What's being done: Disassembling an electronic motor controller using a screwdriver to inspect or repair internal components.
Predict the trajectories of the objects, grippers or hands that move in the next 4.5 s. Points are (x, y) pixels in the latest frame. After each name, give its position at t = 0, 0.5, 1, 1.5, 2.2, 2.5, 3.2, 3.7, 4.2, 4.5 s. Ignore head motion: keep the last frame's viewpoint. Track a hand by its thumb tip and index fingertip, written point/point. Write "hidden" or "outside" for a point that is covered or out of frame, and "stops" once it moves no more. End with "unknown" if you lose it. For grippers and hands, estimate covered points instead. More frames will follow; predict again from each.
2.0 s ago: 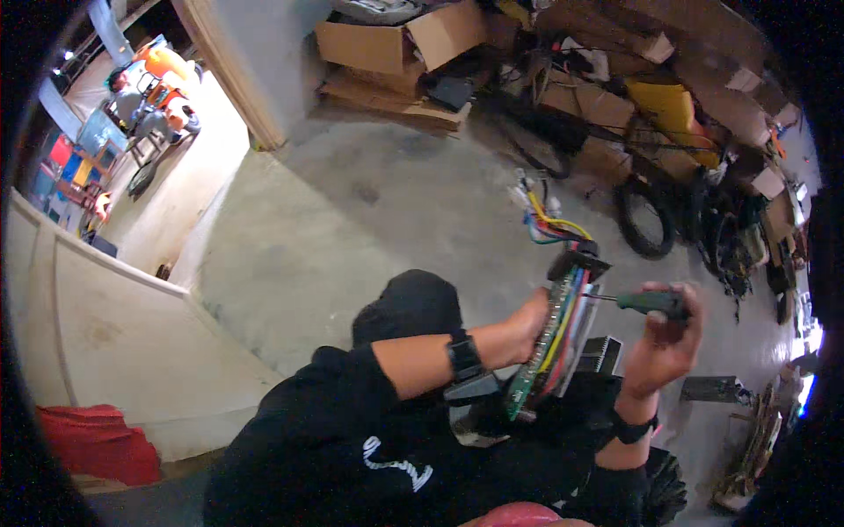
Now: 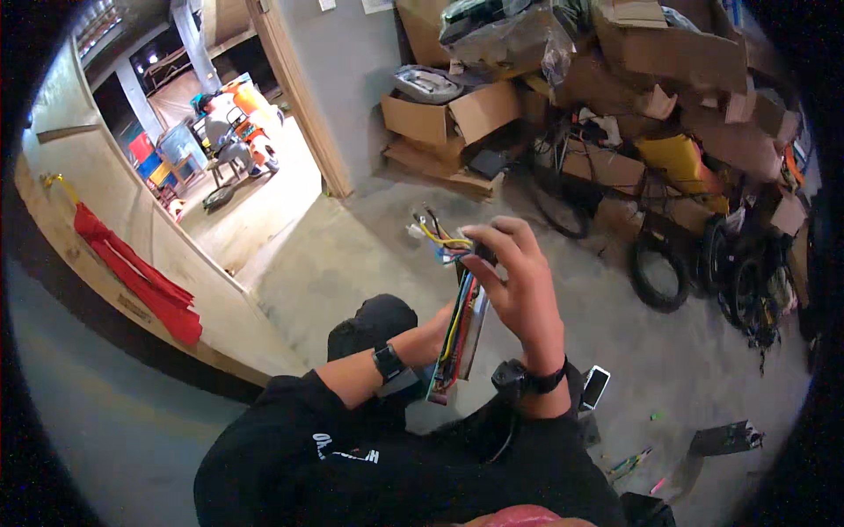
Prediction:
motor controller circuit board with colored wires: (460, 323) (494, 327) (527, 341) (500, 336) (487, 344) (492, 350) (485, 347) (479, 349) (477, 350) (482, 356)
green-handled screwdriver: (483, 253) (486, 256) (530, 282) (521, 281) (515, 290) (518, 296) (527, 290) (529, 290) (530, 289) (523, 291)
left hand: (488, 309)/(493, 321) (505, 307)/(509, 323) (535, 317)/(542, 334) (512, 311)/(517, 331) (504, 313)/(522, 336) (511, 317)/(529, 342) (502, 315)/(519, 338) (508, 315)/(528, 336) (510, 318)/(528, 339) (500, 328)/(504, 346)
right hand: (473, 262)/(475, 230) (492, 269)/(483, 234) (534, 292)/(537, 264) (522, 287)/(533, 256) (527, 295)/(531, 266) (526, 308)/(541, 275) (519, 306)/(551, 263) (516, 303)/(548, 265) (514, 302)/(547, 268) (514, 302)/(537, 269)

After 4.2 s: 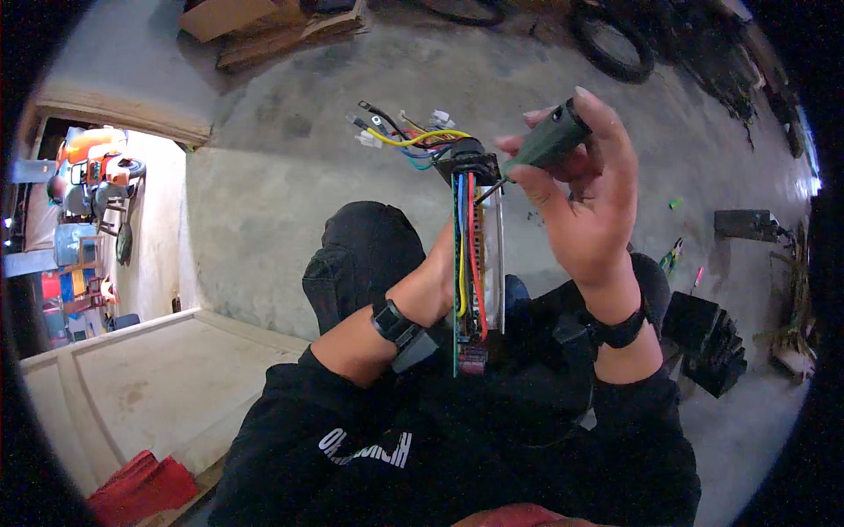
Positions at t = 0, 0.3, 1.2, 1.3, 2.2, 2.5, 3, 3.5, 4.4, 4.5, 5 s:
motor controller circuit board with colored wires: (473, 254) (482, 254) (503, 251) (501, 250) (499, 256) (504, 265) (470, 262) (484, 270) (501, 261) stops
green-handled screwdriver: (541, 146) (531, 160) (553, 187) (557, 190) (538, 204) (555, 200) (549, 188) (546, 183) (557, 175) (558, 175) (549, 196)
left hand: (501, 185)/(538, 200) (485, 198)/(505, 223) (482, 213)/(519, 231) (482, 210)/(521, 229) (484, 212)/(513, 235) (489, 217)/(522, 237) (500, 205)/(531, 234) (501, 214)/(526, 240) (481, 223)/(518, 242) (485, 223)/(518, 242) (496, 221)/(517, 245)
right hand: (515, 179)/(563, 96) (516, 181)/(546, 105) (549, 214)/(595, 139) (551, 216)/(601, 142) (554, 224)/(579, 152) (554, 214)/(575, 161) (545, 220)/(555, 144) (514, 215)/(525, 144) (572, 176)/(576, 111) (568, 178)/(574, 112) (541, 201)/(559, 140)

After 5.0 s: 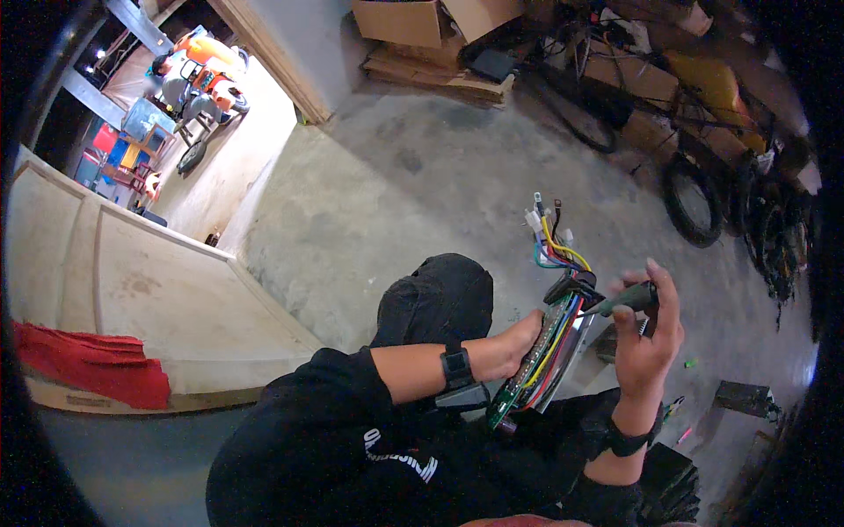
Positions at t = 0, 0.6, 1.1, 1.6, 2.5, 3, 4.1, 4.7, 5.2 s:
motor controller circuit board with colored wires: (553, 343) (550, 343) (551, 346) (547, 339) (552, 334) (560, 340) (541, 343) (512, 280) (380, 259)
green-handled screwdriver: (622, 302) (622, 291) (620, 296) (608, 305) (632, 308) (627, 314) (622, 298) (695, 295) (688, 349)
left hand: (560, 314)/(569, 338) (554, 317)/(568, 339) (561, 317)/(571, 339) (563, 313)/(564, 336) (560, 295)/(579, 323) (565, 296)/(582, 323) (563, 303)/(568, 330) (506, 281)/(524, 278) (376, 258)/(395, 269)
right hand: (616, 303)/(642, 268) (616, 296)/(644, 255) (620, 305)/(641, 267) (596, 314)/(625, 278) (632, 324)/(657, 287) (616, 322)/(650, 287) (610, 315)/(634, 272) (713, 300)/(705, 294) (704, 349)/(698, 346)

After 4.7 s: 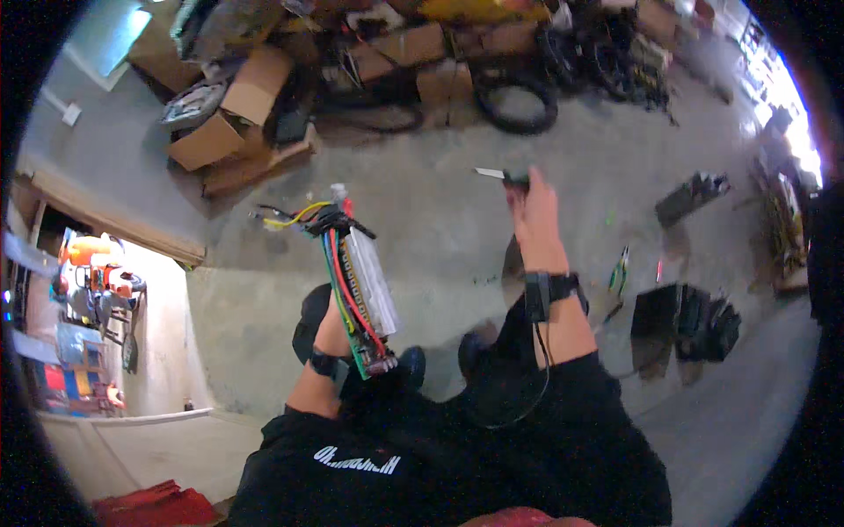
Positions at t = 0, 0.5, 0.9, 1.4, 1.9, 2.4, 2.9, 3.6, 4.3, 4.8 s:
motor controller circuit board with colored wires: (356, 283) (282, 331) (302, 335) (274, 363) (223, 377) (348, 361) (419, 316) (402, 315) stops
green-handled screwdriver: (512, 179) (550, 217) (616, 241) (466, 208) (426, 210) (506, 225) (502, 284) (482, 270) (436, 299) (437, 281)
left hand: (349, 287)/(366, 276) (278, 332)/(296, 331) (288, 334)/(312, 329) (267, 367)/(282, 355) (220, 394)/(236, 363) (324, 324)/(367, 334) (437, 306)/(444, 289) (381, 291)/(406, 296) stops
right hand: (528, 169)/(523, 170) (563, 205)/(555, 208) (614, 211)/(595, 207) (452, 186)/(444, 183) (412, 186)/(403, 182) (500, 198)/(487, 187) (500, 255)/(486, 246) (466, 242)/(463, 249) (439, 298)/(441, 290) (434, 270)/(434, 270)

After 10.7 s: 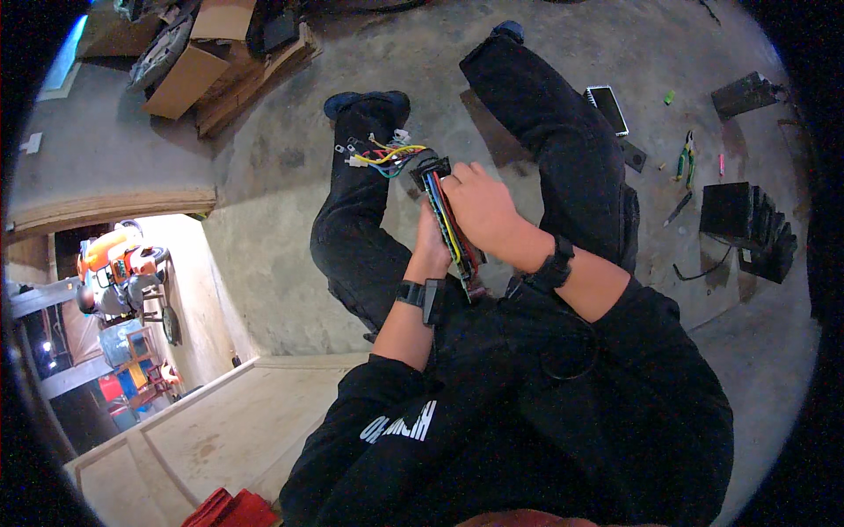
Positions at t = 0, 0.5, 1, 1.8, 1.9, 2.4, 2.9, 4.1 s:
green-handled screwdriver: hidden hidden (500, 122) (463, 163) (464, 163) (452, 162) (444, 176) (439, 185)
right hand: (454, 198)/(453, 191) (453, 201)/(452, 192) (486, 124)/(507, 75) (452, 176)/(450, 139) (452, 176)/(451, 140) (447, 176)/(438, 130) (446, 190)/(428, 162) (444, 198)/(421, 173)

